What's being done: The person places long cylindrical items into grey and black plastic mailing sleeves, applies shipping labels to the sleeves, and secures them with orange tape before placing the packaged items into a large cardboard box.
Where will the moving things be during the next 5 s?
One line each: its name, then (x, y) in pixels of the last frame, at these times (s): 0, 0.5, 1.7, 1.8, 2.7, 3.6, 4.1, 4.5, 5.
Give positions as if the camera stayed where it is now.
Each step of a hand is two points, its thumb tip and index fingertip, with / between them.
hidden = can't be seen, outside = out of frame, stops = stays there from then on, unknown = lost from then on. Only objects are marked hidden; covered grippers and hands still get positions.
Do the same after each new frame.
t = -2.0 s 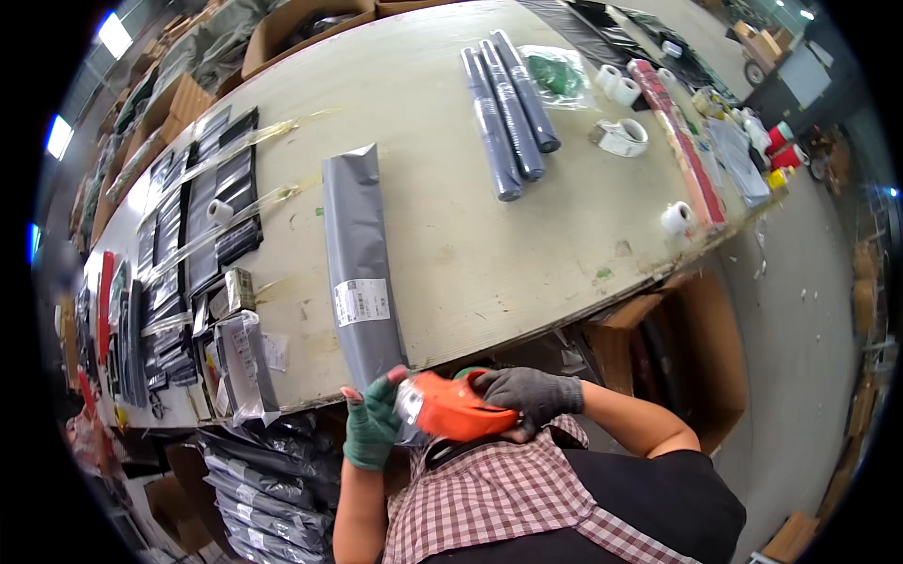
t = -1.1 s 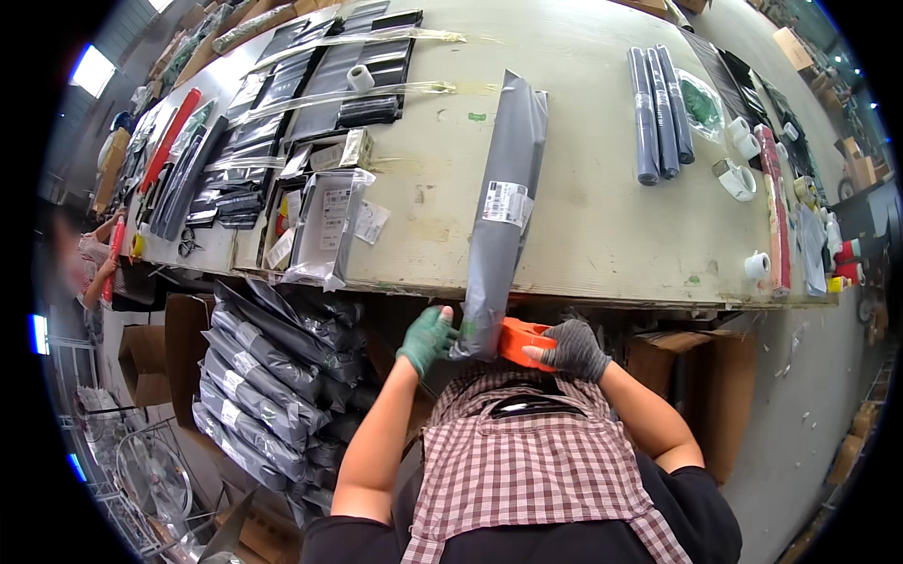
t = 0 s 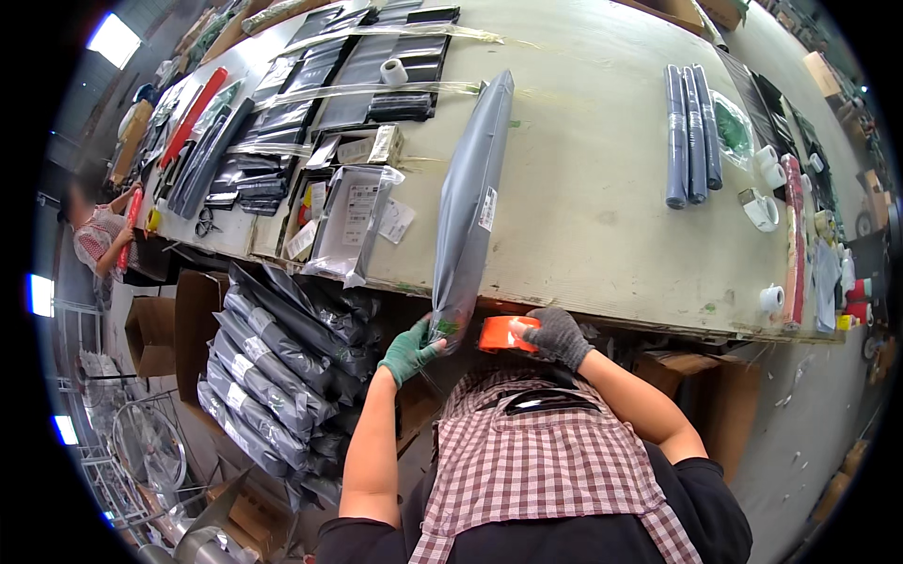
orange tape dispenser: (508, 334) (537, 337) (702, 247) stops
labelled grey package: (470, 209) (467, 206) (278, 297) (252, 311) hidden hidden hidden hidden hidden
grey plastic mailing sleeve: (356, 78) (356, 78) (356, 78) (356, 78) (356, 78) (356, 78) (356, 78) (344, 100) (396, 139)
longer blue-grey wrapped roll: (676, 137) (676, 137) (676, 137) (676, 137) (676, 137) (678, 139) (662, 164) (650, 156) (646, 153)
left hand: (447, 341)/(435, 314) (420, 335)/(401, 315) (388, 433)/(323, 428) (375, 435)/(309, 434) (313, 327)/(296, 305) (353, 111)/(353, 110) (343, 137)/(350, 125) (325, 103)/(325, 100) (470, 209)/(478, 173)
right hand: (513, 327)/(528, 330) (532, 331)/(550, 332) (298, 339)/(280, 291) (281, 357)/(257, 308) (546, 287)/(540, 282) (675, 171)/(689, 138) (661, 204)/(678, 166) (652, 170)/(662, 147) (416, 107)/(409, 131)

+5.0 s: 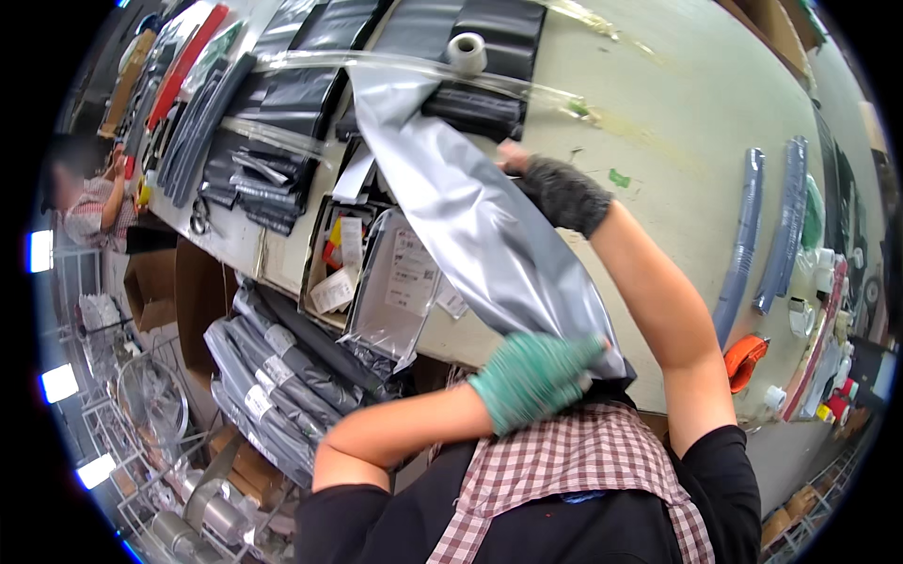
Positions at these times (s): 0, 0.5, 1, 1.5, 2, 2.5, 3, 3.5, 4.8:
grey plastic mailing sleeve: (487, 233) (712, 151) (714, 231) (728, 210) (720, 199) (718, 202) (718, 205) (729, 200) (709, 209)
longer blue-grey wrapped roll: (739, 254) (739, 254) (705, 296) (671, 367) (658, 390) (666, 407) (795, 332) (788, 312) (788, 312)
blue-grey wrapped roll: (780, 228) (780, 228) (780, 228) (780, 228) (780, 228) (780, 228) (780, 228) (776, 223) (633, 336)
left hand: (576, 373)/(599, 333) (628, 308)/(649, 297) (618, 314)/(633, 310) (641, 260)/(649, 253) (666, 258)/(666, 256) (659, 262)/(668, 253) (622, 251)/(638, 224) (626, 271)/(640, 262) (604, 274)/(613, 253)
right hand: (510, 154)/(490, 179) (722, 181)/(736, 168) (672, 353)/(709, 338) (643, 427)/(667, 402) (639, 446)/(665, 425) (654, 469)/(663, 430) (785, 342)/(793, 334) (758, 244)/(783, 235) (648, 329)/(665, 313)

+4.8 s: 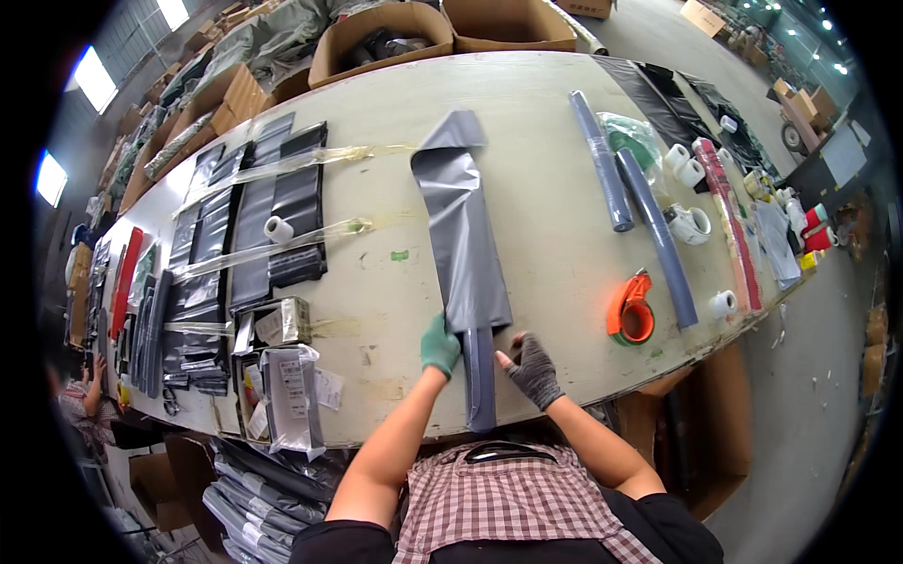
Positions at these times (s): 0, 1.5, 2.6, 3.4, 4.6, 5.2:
grey plastic mailing sleeve: (463, 226) (441, 193) (465, 241) (450, 240) (458, 251) (458, 251)
left hand: (447, 328)/(447, 309) (466, 311)/(470, 301) (284, 322)/(284, 315) (483, 373)/(484, 359) (503, 384)/(499, 382) (503, 375)/(499, 370)
right hand: (494, 347)/(511, 327) (476, 289)/(475, 285) (522, 380)/(527, 389) (518, 397)/(520, 408) (504, 365)/(510, 375) (508, 364)/(513, 375)

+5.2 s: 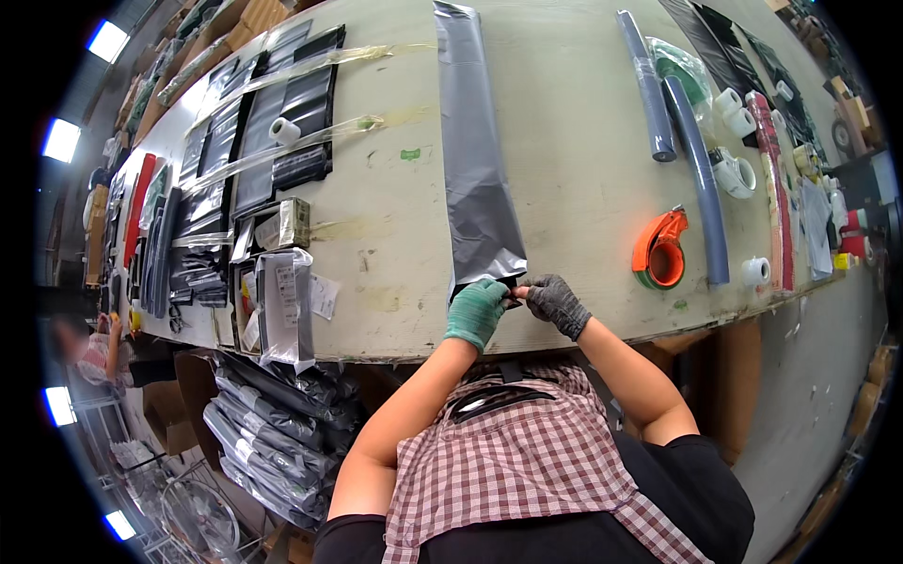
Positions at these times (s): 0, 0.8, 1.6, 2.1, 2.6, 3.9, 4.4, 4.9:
grey plastic mailing sleeve: (473, 155) (476, 154) (460, 170) (462, 170) (457, 133) (466, 132) (475, 138) (450, 205)
left hand: (509, 299)/(505, 292) (493, 260)/(477, 260) (439, 269)/(443, 230) (449, 284)/(437, 249) (414, 179)/(415, 177) (438, 147)/(404, 126) (372, 285)/(365, 278) (308, 328)/(307, 301)
right hand: (516, 286)/(520, 300) (518, 294)/(521, 292) (498, 296)/(489, 315) (507, 271)/(507, 245) (493, 172)/(499, 164) (492, 147)/(504, 146) (468, 172)/(460, 155) (457, 307)/(450, 296)

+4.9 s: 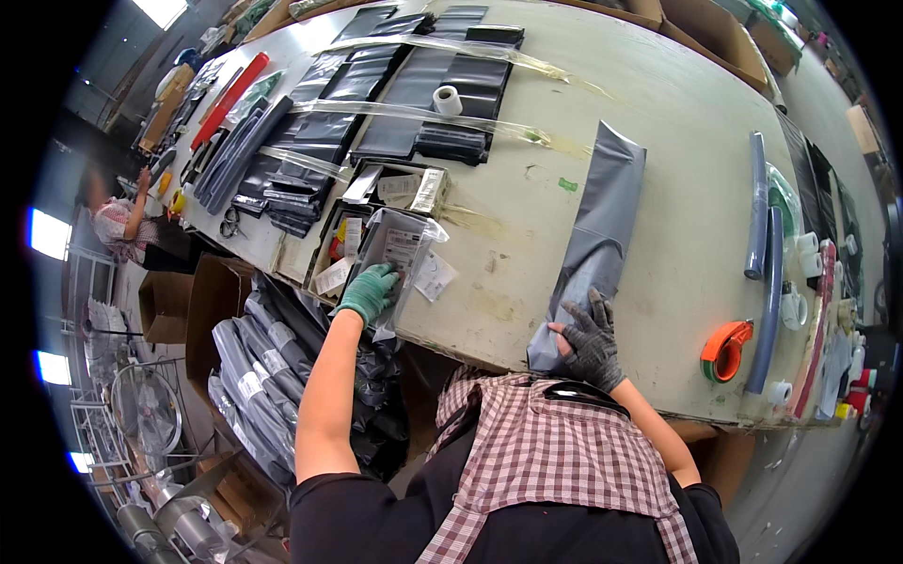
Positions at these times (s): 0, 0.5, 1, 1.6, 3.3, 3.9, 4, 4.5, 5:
orange tape dispenser: (725, 351) (725, 351) (725, 351) (725, 351) (725, 351) (725, 351) (725, 351) (710, 334) (567, 435)
grey plastic mailing sleeve: (595, 247) (592, 251) (606, 221) (606, 221) (583, 256) (576, 246) (579, 251) (565, 299) (580, 318)
white shipping label: (398, 258) (402, 252) (598, 272) (590, 273) (599, 234) (586, 230) (586, 237) (565, 299) (582, 310)
left hand: (388, 297)/(400, 272) (399, 271)/(386, 273) (549, 316)/(548, 311) (549, 319)/(550, 319) (558, 363)/(559, 338) (581, 309)/(576, 259) (559, 340)/(550, 288) (527, 418)/(513, 365) (535, 399)/(545, 399)
right hand: (561, 337)/(557, 325) (553, 324)/(552, 319) (590, 298)/(580, 289) (580, 300)/(574, 293) (590, 258)/(581, 236) (602, 301)/(606, 284) (699, 327)/(698, 338) (690, 353)/(697, 358) (587, 473)/(584, 450)

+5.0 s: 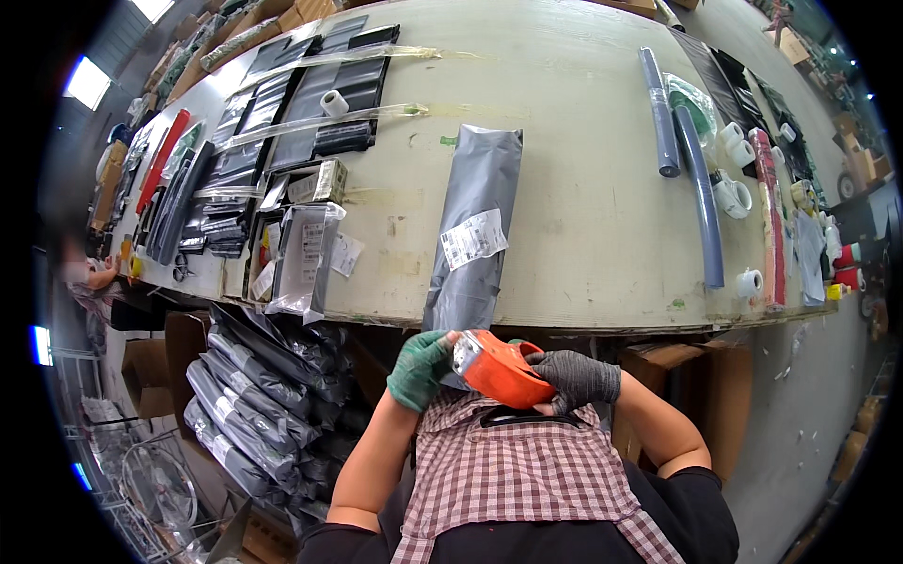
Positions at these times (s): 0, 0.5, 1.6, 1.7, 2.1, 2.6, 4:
orange tape dispenser: (499, 369) (517, 359) (474, 354) (485, 351) (637, 266) (655, 248) (647, 253)
grey plastic mailing sleeve: (473, 247) (484, 249) (457, 254) (449, 254) (433, 225) (254, 305) hidden
white shipping label: (473, 238) (486, 241) (463, 251) (460, 252) (429, 234) (257, 314) hidden
left hand: (450, 336)/(465, 337) (460, 349)/(463, 345) (440, 375)/(429, 364) (418, 366)/(419, 363) (415, 329)/(381, 300) (323, 405)/(287, 397) (245, 330)/(235, 328)
right hand: (538, 407)/(528, 384) (522, 365)/(539, 366) (487, 351)/(511, 345) (494, 345)/(519, 345) (639, 278)/(652, 267) (640, 271)/(659, 242) (663, 166)/(683, 146)

